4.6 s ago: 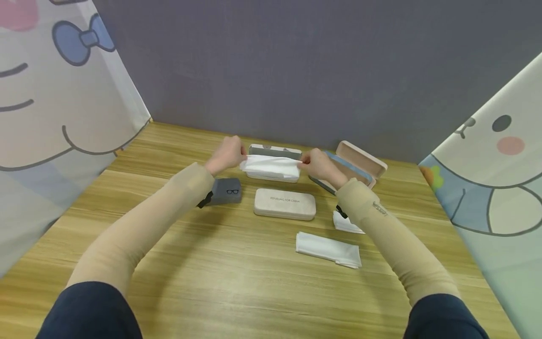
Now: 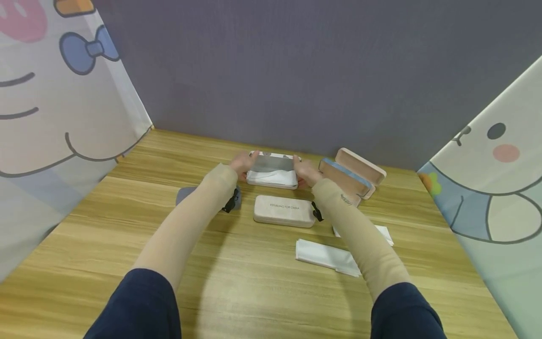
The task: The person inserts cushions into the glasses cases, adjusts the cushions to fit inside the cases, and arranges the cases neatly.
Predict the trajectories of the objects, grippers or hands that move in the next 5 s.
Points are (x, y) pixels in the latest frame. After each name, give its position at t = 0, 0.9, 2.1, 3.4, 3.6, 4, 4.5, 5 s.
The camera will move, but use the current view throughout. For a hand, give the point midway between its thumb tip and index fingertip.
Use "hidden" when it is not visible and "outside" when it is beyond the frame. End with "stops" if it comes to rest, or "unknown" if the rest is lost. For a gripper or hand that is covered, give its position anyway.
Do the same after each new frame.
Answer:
left hand: (250, 152) (257, 159) (255, 164) (255, 169) (254, 169) (252, 167) stops
right hand: (297, 159) (293, 161) (292, 168) (293, 170) (292, 172) (293, 177) (296, 177) (292, 179)

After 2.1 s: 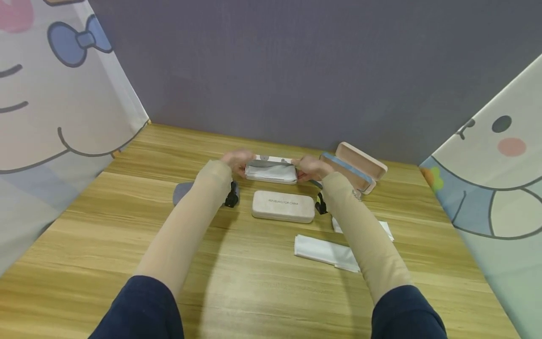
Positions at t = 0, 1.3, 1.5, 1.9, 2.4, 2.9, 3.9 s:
left hand: (254, 159) (253, 164) (253, 164) (250, 162) (248, 160) (247, 163) (250, 170)
right hand: (291, 163) (292, 165) (291, 167) (292, 173) (295, 172) (291, 175) (291, 178)

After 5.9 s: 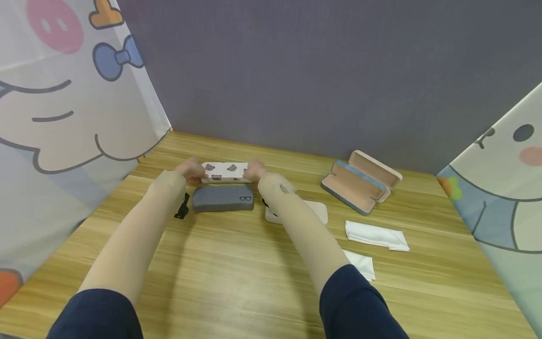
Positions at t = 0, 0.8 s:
left hand: (200, 176) (191, 151)
right hand: (246, 176) (265, 162)

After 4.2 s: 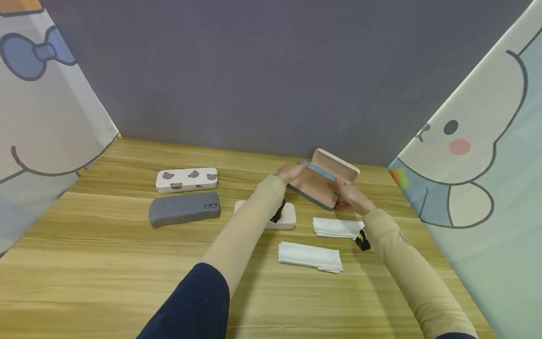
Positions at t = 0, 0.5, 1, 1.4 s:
right hand: (343, 182) (341, 183) (331, 182) unknown

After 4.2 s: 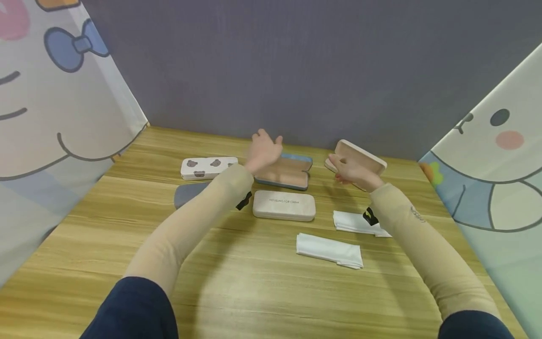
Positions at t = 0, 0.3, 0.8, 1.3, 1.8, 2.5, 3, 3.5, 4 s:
folded white cloth: (357, 223) (357, 223) (357, 223) (357, 223) (357, 223) (359, 220) (357, 219) (355, 219) (340, 199)
left hand: (270, 131) (303, 140) (343, 173) (354, 206) (346, 218) (346, 216) (345, 216) (344, 213) (324, 190)
right hand: (337, 157) (361, 160) (387, 179) (399, 200) (395, 214) (391, 221) (391, 225) (393, 223) (383, 198)

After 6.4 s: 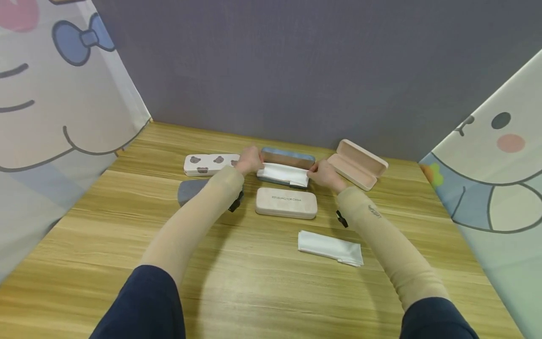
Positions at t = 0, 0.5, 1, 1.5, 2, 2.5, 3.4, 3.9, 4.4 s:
left hand: (257, 166) (259, 167) (260, 168) (256, 167) (260, 163) (257, 150) (265, 151) (266, 154) (266, 160)
right hand: (311, 176) (311, 176) (311, 178) (310, 176) (318, 174) (314, 168) (312, 160) (312, 163) (310, 166)

